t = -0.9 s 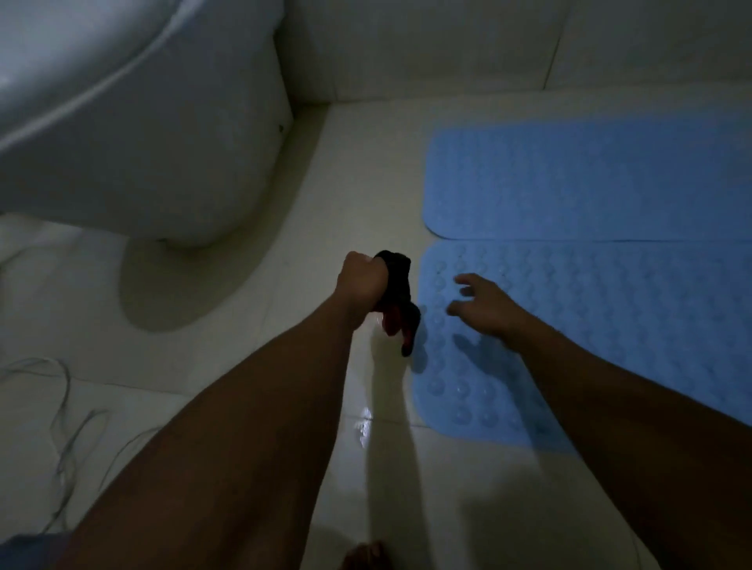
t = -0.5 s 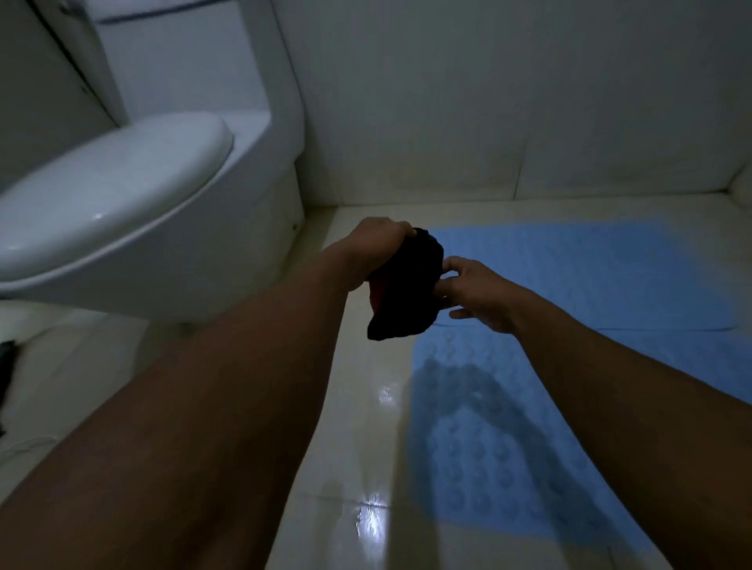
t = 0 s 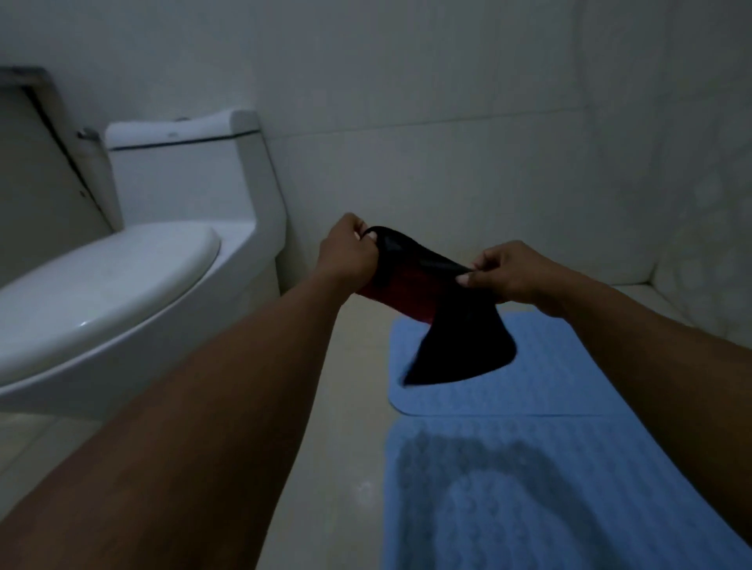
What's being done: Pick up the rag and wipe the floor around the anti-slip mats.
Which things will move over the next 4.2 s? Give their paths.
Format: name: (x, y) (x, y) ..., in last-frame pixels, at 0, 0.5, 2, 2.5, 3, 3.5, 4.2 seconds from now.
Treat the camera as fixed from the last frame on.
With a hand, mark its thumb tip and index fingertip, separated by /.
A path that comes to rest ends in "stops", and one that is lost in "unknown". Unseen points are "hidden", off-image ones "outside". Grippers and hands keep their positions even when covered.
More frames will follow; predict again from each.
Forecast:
black and red rag: (444, 306) (471, 267) hidden hidden hidden hidden hidden
left hand: (371, 230)/(367, 238) (383, 176)/(381, 185) unknown
right hand: (459, 281)/(474, 284) (502, 221)/(509, 229) unknown

